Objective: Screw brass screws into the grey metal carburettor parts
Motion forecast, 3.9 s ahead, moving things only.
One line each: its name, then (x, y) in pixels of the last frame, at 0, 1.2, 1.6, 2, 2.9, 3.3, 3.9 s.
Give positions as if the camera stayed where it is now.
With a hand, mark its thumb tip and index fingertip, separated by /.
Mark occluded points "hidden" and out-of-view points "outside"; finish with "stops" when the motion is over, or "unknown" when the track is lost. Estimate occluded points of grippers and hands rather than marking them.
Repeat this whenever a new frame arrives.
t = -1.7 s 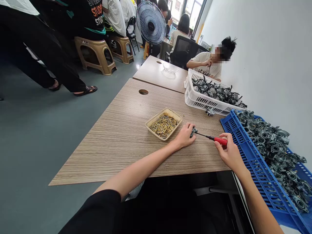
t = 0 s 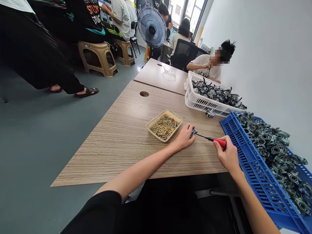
red-handled screwdriver: (213, 140) (206, 139) (205, 137) stops
grey metal carburettor part: (194, 132) (195, 137) (198, 143) (198, 143) hidden hidden outside
left hand: (193, 135)/(196, 129) (193, 126)/(193, 128) (197, 131)/(197, 131) stops
right hand: (214, 141)/(218, 145) (199, 144)/(203, 135) (193, 147)/(198, 136) (191, 148)/(198, 138) unknown

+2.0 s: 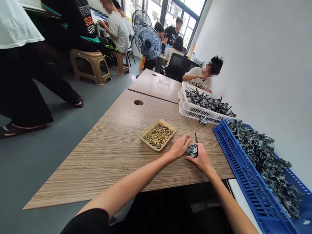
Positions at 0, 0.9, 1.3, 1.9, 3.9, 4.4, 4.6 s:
grey metal carburettor part: (192, 150) hidden hidden outside hidden hidden hidden
grey metal carburettor part: hidden hidden hidden hidden (248, 134) (202, 145) (193, 146)

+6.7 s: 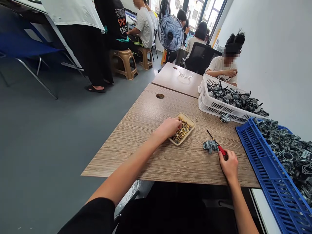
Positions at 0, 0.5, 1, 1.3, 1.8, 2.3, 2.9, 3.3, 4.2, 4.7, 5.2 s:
red-handled screwdriver: (218, 145) (219, 145) (219, 145) (221, 146) (221, 146) (221, 146) (225, 147) (229, 151) (232, 151) (237, 154) (238, 156)
brass screw: hidden hidden hidden (181, 116) (184, 118) (189, 121) hidden hidden hidden hidden hidden
left hand: (177, 127)/(179, 131) (180, 124)/(179, 125) (184, 124)/(182, 125) (185, 120)/(182, 122) (188, 118)/(184, 120) (190, 123)/(190, 124) (211, 149)/(213, 152) (212, 149)/(217, 152) (211, 150)/(214, 153) (209, 151)/(214, 153) (212, 152)/(214, 154)

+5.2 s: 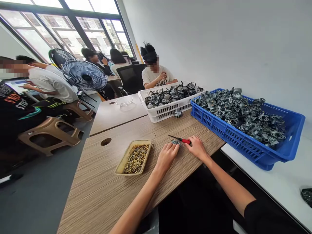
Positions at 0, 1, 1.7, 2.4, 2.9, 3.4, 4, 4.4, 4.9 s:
red-handled screwdriver: (181, 140) (181, 139) (190, 138) (188, 144) (184, 145) (182, 148) (183, 146) stops
left hand: (175, 148)/(178, 148) (171, 146)/(172, 145) (172, 146)/(173, 145) (172, 146)/(173, 145) (172, 147)/(169, 138) (172, 147)/(169, 138) (170, 147)/(167, 137) stops
right hand: (186, 142)/(187, 142) (185, 142)/(186, 141) (196, 141)/(196, 136) (193, 145)/(195, 141) (189, 145)/(190, 141) (184, 151)/(187, 147) (185, 149)/(188, 143) (187, 148)/(190, 143) (187, 148)/(192, 145)

